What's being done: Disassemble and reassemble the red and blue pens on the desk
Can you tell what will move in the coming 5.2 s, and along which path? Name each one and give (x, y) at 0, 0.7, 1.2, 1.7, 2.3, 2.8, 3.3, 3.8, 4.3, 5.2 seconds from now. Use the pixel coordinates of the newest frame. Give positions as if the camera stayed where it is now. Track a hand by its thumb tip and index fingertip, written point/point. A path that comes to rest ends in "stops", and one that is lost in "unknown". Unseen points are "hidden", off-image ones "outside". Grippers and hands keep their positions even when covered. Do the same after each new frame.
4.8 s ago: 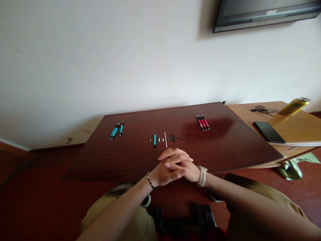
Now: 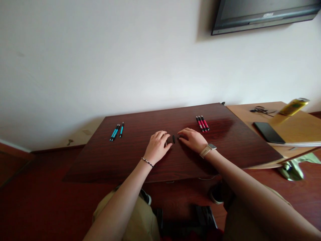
black pen grip section: (174, 139) (174, 139) (174, 139) (174, 139) (178, 136) (177, 137) (175, 133) stops
left hand: (171, 144)/(171, 137) (175, 142)/(176, 134) (174, 141)/(178, 133) (172, 140)/(178, 134) (175, 140)/(178, 130) (175, 140)/(178, 130) (172, 135)/(173, 127) (173, 135)/(174, 130) stops
right hand: (181, 138)/(178, 135) (179, 133)/(179, 133) (180, 132)/(180, 131) (180, 132)/(179, 131) (181, 133)/(181, 124) (179, 135)/(178, 126) (178, 135)/(178, 131) (179, 135)/(179, 133) (179, 132)/(179, 137) (179, 135)/(178, 131)

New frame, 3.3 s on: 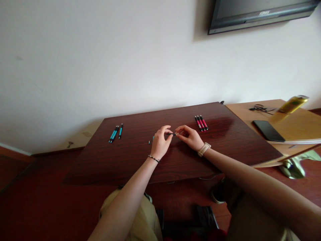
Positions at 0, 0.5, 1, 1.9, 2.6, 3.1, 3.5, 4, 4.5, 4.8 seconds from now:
left hand: (171, 135)/(172, 128) (172, 135)/(172, 131) (172, 136)/(172, 131) (171, 135)/(172, 130) (171, 135)/(172, 131) (173, 135)/(173, 131) (173, 134)/(174, 132) (172, 134)/(174, 133) (174, 137)/(175, 135) (174, 138)/(175, 135)
right hand: (177, 135)/(176, 131) (177, 135)/(177, 133) (178, 132)/(178, 138) (177, 135)/(176, 132) (176, 136)/(175, 135) (178, 132)/(180, 140) (179, 131)/(181, 139) (179, 132)/(182, 139) (177, 136)/(177, 133) (178, 134)/(178, 133)

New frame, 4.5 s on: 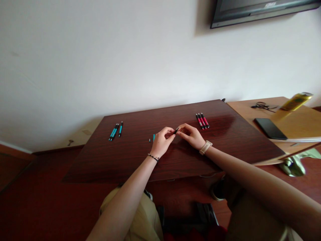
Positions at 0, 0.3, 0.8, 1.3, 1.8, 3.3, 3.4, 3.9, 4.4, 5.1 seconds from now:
white ink refill: hidden hidden (165, 143) (164, 136) (165, 141) (168, 145) (168, 145) (169, 144) (170, 145) (172, 145)
left hand: (174, 135)/(175, 133) (175, 136)/(176, 133) (166, 136)/(167, 134) (165, 144)/(169, 143) (164, 153)/(170, 152) (169, 158)/(174, 158) (169, 157)/(173, 157) (169, 156)/(173, 156) (172, 157)/(175, 157) (173, 158)/(177, 159)

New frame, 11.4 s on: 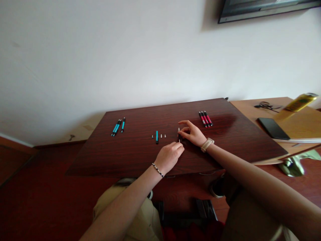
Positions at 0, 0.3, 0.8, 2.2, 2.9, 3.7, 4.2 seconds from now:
left hand: (181, 151)/(183, 153) (181, 151)/(182, 152) (181, 151)/(182, 152) (182, 143)/(184, 144) (177, 145)/(180, 146) (161, 137)/(163, 134) (162, 135)/(164, 134)
right hand: (179, 133)/(179, 124) (178, 135)/(177, 126) (179, 134)/(178, 124) (180, 132)/(176, 132) (181, 131)/(178, 126) stops

